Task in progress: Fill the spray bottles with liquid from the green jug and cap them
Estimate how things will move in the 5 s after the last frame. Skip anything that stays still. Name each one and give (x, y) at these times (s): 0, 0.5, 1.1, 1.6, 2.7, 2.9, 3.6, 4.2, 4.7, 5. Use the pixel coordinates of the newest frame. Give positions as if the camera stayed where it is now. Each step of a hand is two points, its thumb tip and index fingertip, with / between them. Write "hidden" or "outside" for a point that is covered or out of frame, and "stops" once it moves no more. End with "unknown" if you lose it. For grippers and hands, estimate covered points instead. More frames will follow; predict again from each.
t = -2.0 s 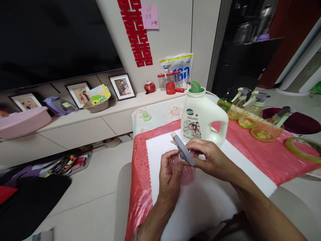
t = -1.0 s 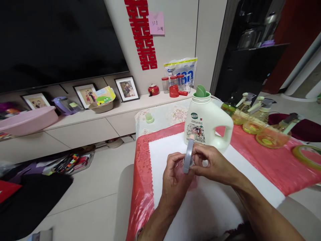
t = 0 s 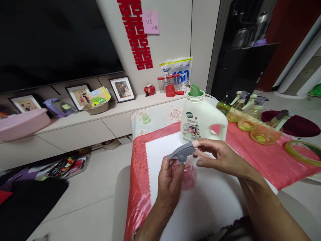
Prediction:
grey and pink spray head with tube: (183, 152) (184, 155) (188, 157) (187, 158) (184, 161) (185, 159) (181, 162) (181, 159) (186, 166) (183, 163)
left hand: (183, 163)/(182, 155) (182, 164)/(183, 157) (188, 165)/(185, 156) (184, 165)/(179, 157) (183, 166)/(185, 158) (183, 163)/(185, 156) stops
right hand: (195, 162)/(189, 148) (187, 163)/(190, 163) (190, 169)/(191, 166) (187, 159)/(181, 156) (184, 169)/(187, 161) (183, 167)/(185, 160) (186, 168)/(184, 162) (186, 169)/(185, 161) (187, 166)/(182, 157) (186, 168)/(182, 160)

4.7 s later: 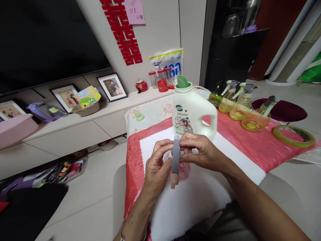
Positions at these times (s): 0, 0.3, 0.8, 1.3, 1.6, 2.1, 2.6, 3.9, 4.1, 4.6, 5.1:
grey and pink spray head with tube: (176, 159) (173, 156) (174, 155) (174, 153) (172, 154) (171, 151) (172, 150) (174, 148) (176, 148) stops
left hand: (175, 156)/(177, 145) (175, 156)/(177, 147) (177, 157)/(177, 149) (178, 158)/(176, 149) (176, 157)/(176, 152) (176, 156)/(170, 152) (174, 157)/(171, 145) (175, 161)/(172, 152) (174, 161)/(173, 152) (184, 159)/(175, 149) (182, 157)/(175, 152)
right hand: (177, 159)/(172, 151) (176, 161)/(172, 153) (177, 157)/(173, 156) (179, 154)/(177, 149) (177, 159)/(180, 152) (175, 160)/(176, 153) (172, 163)/(170, 152) (173, 164)/(172, 156) (173, 164)/(174, 156) (174, 159)/(178, 154) (177, 163)/(178, 154)

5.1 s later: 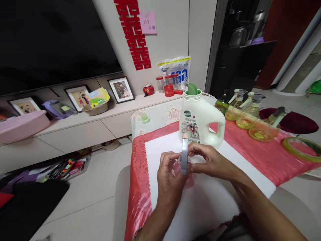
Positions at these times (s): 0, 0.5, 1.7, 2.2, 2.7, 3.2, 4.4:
left hand: (189, 162)/(182, 157) (186, 162)/(185, 156) (181, 157)/(184, 159) (178, 155)/(185, 155) (177, 154)/(177, 151) (176, 153)/(175, 150) (175, 153)/(173, 150)
right hand: (185, 169)/(185, 159) (186, 163)/(183, 156) (183, 170)/(177, 154) (185, 168)/(179, 159) (187, 168)/(175, 160) (186, 171)/(177, 156) (180, 170)/(178, 157)

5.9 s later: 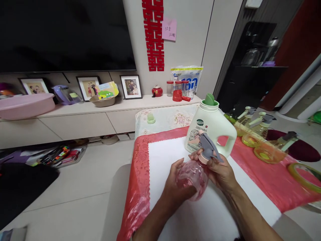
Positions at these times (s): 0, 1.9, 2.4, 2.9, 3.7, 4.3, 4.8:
pink translucent spray bottle: (193, 179) (253, 182) (287, 169) (284, 171) (278, 167) stops
grey and pink spray head with tube: (209, 149) (291, 161) (313, 152) (306, 152) (302, 149) stops
right hand: (209, 161)/(197, 155) (241, 186)/(250, 161) (283, 164)/(289, 156) (289, 178)/(310, 172) (197, 185)/(193, 174) (198, 181)/(208, 160) (199, 178)/(208, 160)

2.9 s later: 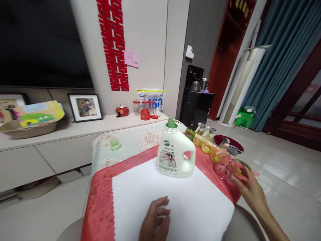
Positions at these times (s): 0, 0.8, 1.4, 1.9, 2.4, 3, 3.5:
pale green detergent jug: (174, 153) (174, 153) (174, 153) (174, 153) (174, 153) (170, 153) (161, 165)
left hand: (170, 210)/(165, 201) (158, 206)/(161, 201) (151, 207)/(146, 189) (147, 205)/(142, 184) (141, 199)/(142, 175) (135, 199)/(143, 185) (138, 193)/(131, 179)
right hand: (230, 172)/(238, 163) (171, 212)/(167, 199) (171, 207)/(176, 181) (172, 203)/(176, 181) (192, 163)/(200, 146) (181, 146)/(183, 144) (184, 166)/(185, 151)

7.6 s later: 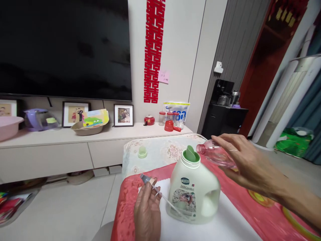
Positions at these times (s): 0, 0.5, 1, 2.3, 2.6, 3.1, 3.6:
pink translucent spray bottle: (219, 153) (214, 149) (212, 144) (211, 137) (211, 144) (236, 235) outside
right hand: (224, 159)/(214, 138) (224, 149)/(206, 138) (223, 144)/(203, 135) (218, 144)/(195, 141) (221, 145)/(200, 137) outside/(226, 199) outside/(221, 221)

